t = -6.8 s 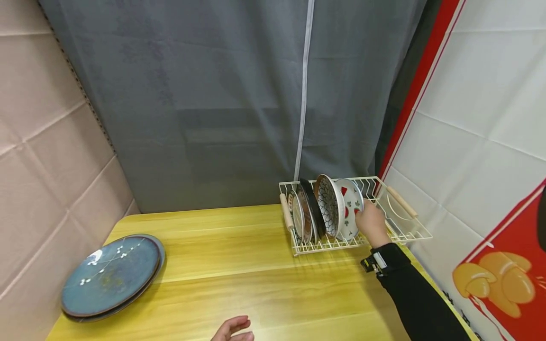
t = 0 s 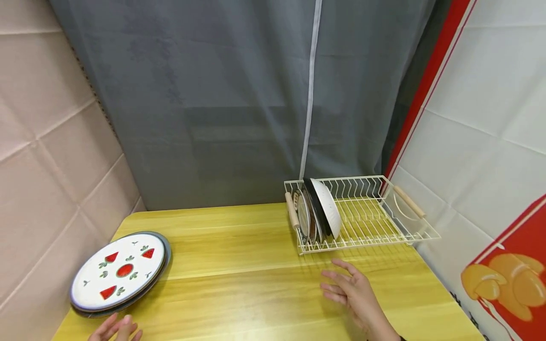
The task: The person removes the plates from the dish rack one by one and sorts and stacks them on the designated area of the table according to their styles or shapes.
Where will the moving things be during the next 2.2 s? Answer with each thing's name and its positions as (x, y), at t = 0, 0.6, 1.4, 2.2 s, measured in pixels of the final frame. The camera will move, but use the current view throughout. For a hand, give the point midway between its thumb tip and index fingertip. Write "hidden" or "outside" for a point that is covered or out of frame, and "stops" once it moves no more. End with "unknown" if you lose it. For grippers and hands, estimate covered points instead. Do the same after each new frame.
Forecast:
left hand: (121, 317) (197, 313) (272, 319) unknown
right hand: (335, 270) (348, 235) (334, 215) unknown

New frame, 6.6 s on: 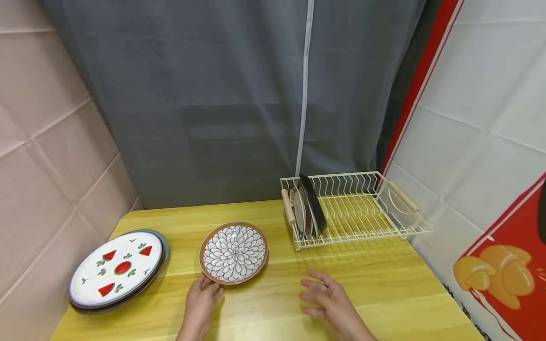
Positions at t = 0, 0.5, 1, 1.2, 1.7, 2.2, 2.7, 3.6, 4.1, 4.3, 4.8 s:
dark red-rimmed plate: (313, 203) (313, 203) (313, 203) (313, 200) (326, 193) (342, 194) (376, 185) (289, 296) (279, 300) (270, 291) (234, 256)
left hand: (213, 283) (234, 298) (258, 318) (258, 320) (256, 320) (255, 321) (256, 320) (257, 309) (243, 313) (235, 305) (206, 278)
right hand: (312, 282) (326, 248) (328, 213) (321, 212) (339, 200) (366, 188) (414, 186) (323, 285) (314, 292) (313, 286) (316, 287)

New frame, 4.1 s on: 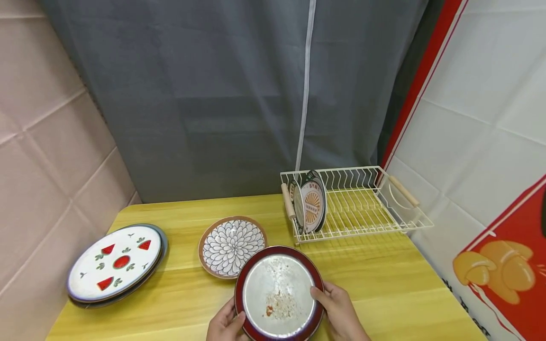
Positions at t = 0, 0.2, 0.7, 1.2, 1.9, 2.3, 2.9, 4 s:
dark red-rimmed plate: (279, 295) (269, 286) (233, 251) (229, 247) stops
left hand: (243, 308) (235, 300) (206, 273) (203, 265) (200, 265) (202, 269) (237, 294) unknown
right hand: (314, 287) (313, 282) (316, 283) (316, 283) (317, 277) (332, 244) (331, 204) unknown

